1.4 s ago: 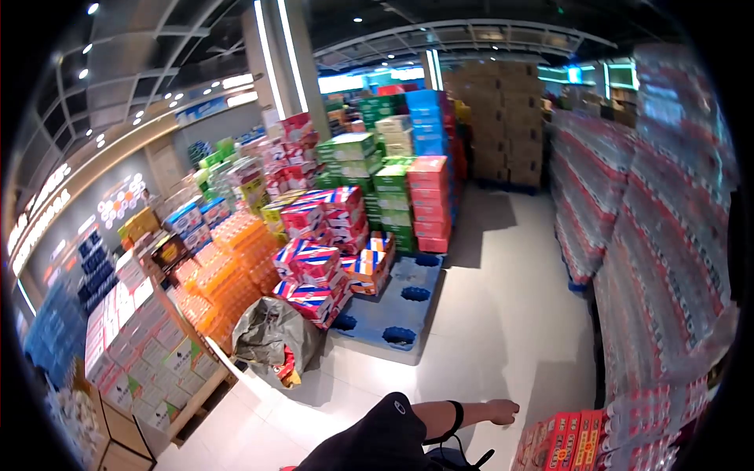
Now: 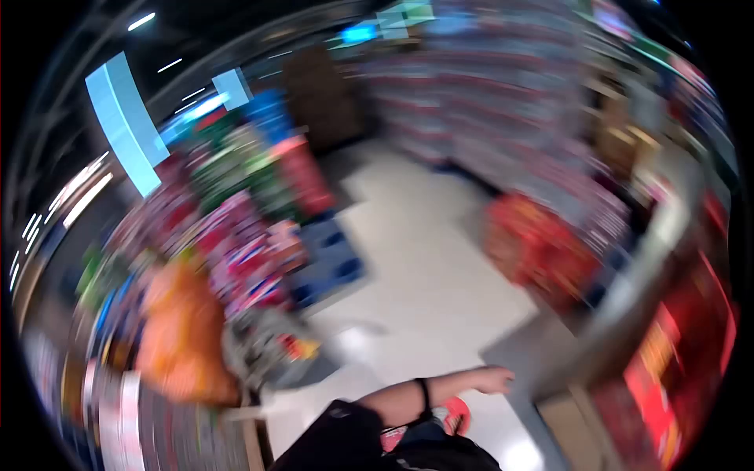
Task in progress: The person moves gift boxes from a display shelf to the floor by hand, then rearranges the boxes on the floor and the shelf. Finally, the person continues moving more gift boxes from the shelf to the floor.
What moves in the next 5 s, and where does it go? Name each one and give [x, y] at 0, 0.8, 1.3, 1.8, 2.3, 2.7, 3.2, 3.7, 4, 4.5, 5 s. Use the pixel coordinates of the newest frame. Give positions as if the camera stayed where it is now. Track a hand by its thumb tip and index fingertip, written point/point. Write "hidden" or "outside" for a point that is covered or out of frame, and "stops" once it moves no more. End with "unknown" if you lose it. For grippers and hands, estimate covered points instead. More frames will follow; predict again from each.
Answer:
red cookie gift box with QR codes: hidden hidden hidden hidden [649, 384] [529, 330] [544, 276] [562, 265] [554, 282] [549, 283] [547, 280]
left hand: [510, 397]/[517, 386] [607, 453]/[613, 442] unknown

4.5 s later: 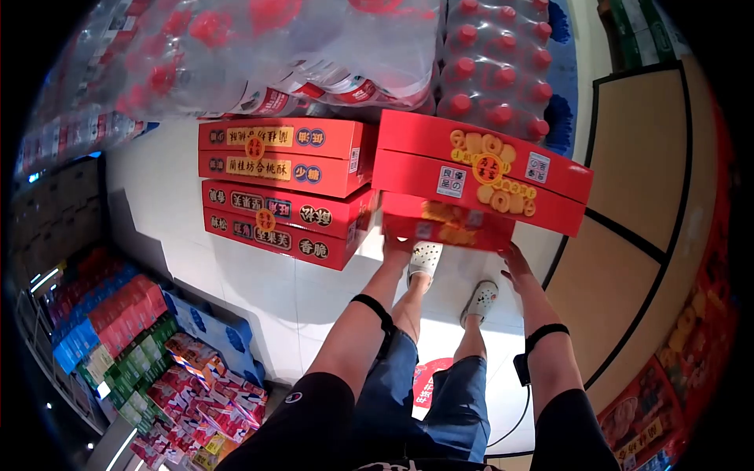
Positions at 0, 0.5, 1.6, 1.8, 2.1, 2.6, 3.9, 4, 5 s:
red cookie gift box with QR codes: [448, 224] [441, 219] [437, 195] stops
left hand: [414, 235]/[393, 220] [412, 233]/[411, 229] outside/[534, 467] outside outside unknown
right hand: [501, 251]/[507, 242] [495, 238]/[497, 235] outside outside outside outside unknown

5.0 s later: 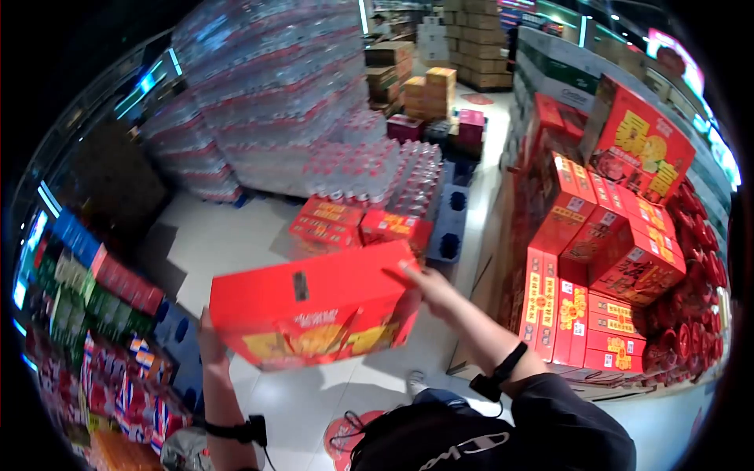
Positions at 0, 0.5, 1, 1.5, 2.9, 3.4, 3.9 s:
large red Xilaishun biscuit box with rope handle: [316, 306] [365, 262] [385, 256] [390, 249] stops
left hand: [211, 306]/[225, 301] [289, 246]/[300, 249] [333, 236]/[338, 242] [354, 233]/[350, 236] [355, 246]/[340, 246] [354, 249]/[349, 251] [369, 238]/[365, 241]
right hand: [403, 263]/[401, 268] [428, 244]/[430, 248] [425, 240]/[432, 252] [429, 244]/[435, 254] [423, 247]/[432, 255] [420, 251]/[432, 262] [417, 255]/[429, 263]

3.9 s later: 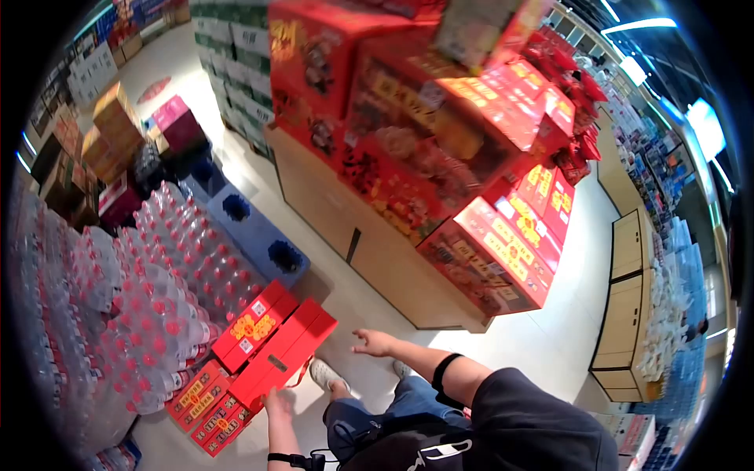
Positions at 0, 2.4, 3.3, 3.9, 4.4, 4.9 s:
large red Xilaishun biscuit box: [487, 9] [487, 9] [487, 9] [515, 12] [548, 85] [578, 105]

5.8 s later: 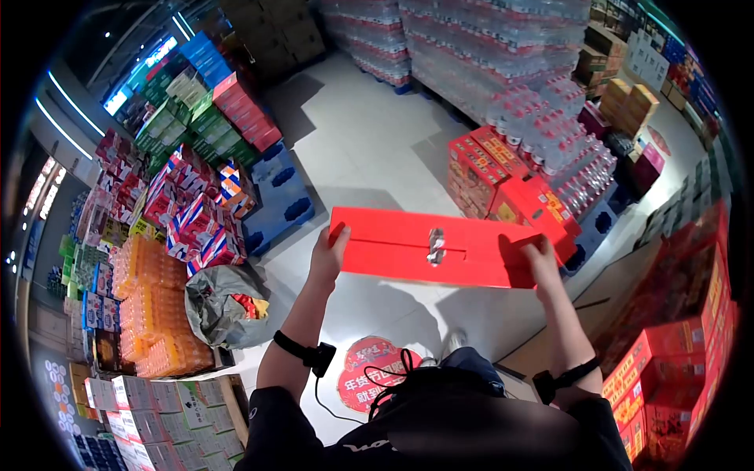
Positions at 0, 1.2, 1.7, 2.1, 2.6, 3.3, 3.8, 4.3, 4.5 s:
large red Xilaishun biscuit box with rope handle: [524, 210] [524, 210] [524, 210] [524, 210] [532, 226] [489, 231] [409, 213] [388, 197] [392, 200]
large red Xilaishun biscuit box: [436, 248] [375, 172] stops
left hand: [346, 228]/[346, 227] [342, 180]/[345, 186] [353, 183]/[348, 187] [405, 188]/[404, 190] [515, 187]/[510, 185] [456, 190]/[449, 193] [369, 204]/[367, 211] [358, 200]/[354, 206] [371, 211]/[363, 214]
right hand: [527, 246]/[532, 230] [397, 153]/[405, 151] [394, 173]/[399, 172] [443, 219]/[444, 222] [569, 261]/[570, 270] [538, 252]/[537, 259] [447, 193]/[453, 201] [410, 171]/[416, 171] [420, 206]/[426, 203]

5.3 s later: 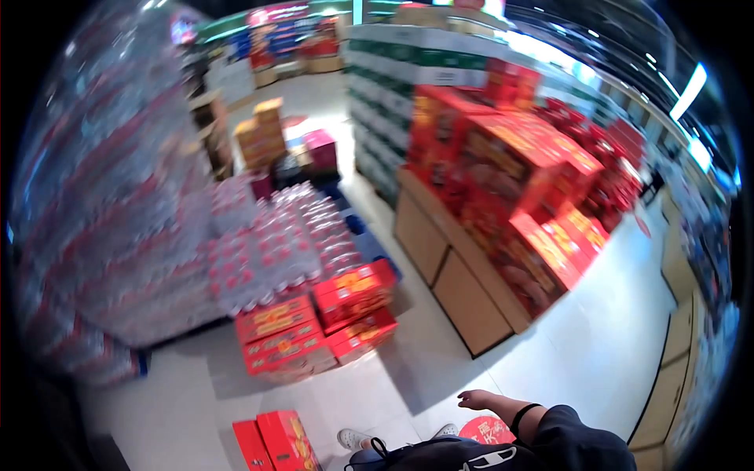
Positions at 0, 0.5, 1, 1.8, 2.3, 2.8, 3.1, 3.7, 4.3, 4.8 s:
red cookie gift box with QR codes: hidden [575, 180] [575, 180] [578, 178] [593, 187] [594, 197] [600, 212] [619, 304] [530, 396] [433, 349]
left hand: [313, 470]/outside [484, 355]/[473, 349] [564, 261]/[558, 255] [590, 263]/[583, 257] [613, 213]/[611, 191] [610, 209]/[610, 186] [625, 221]/[626, 198] [651, 314]/[657, 308] [600, 416]/[595, 426] [481, 437]/[460, 442]
right hand: [456, 405]/[458, 397] [565, 433]/[566, 431] [613, 326]/[611, 323] [594, 184]/[594, 169] [611, 211]/[612, 193] [625, 217]/[622, 206] [628, 221]/[624, 216] [640, 270]/[643, 265] [570, 370]/[548, 377] [468, 350]/[443, 332]

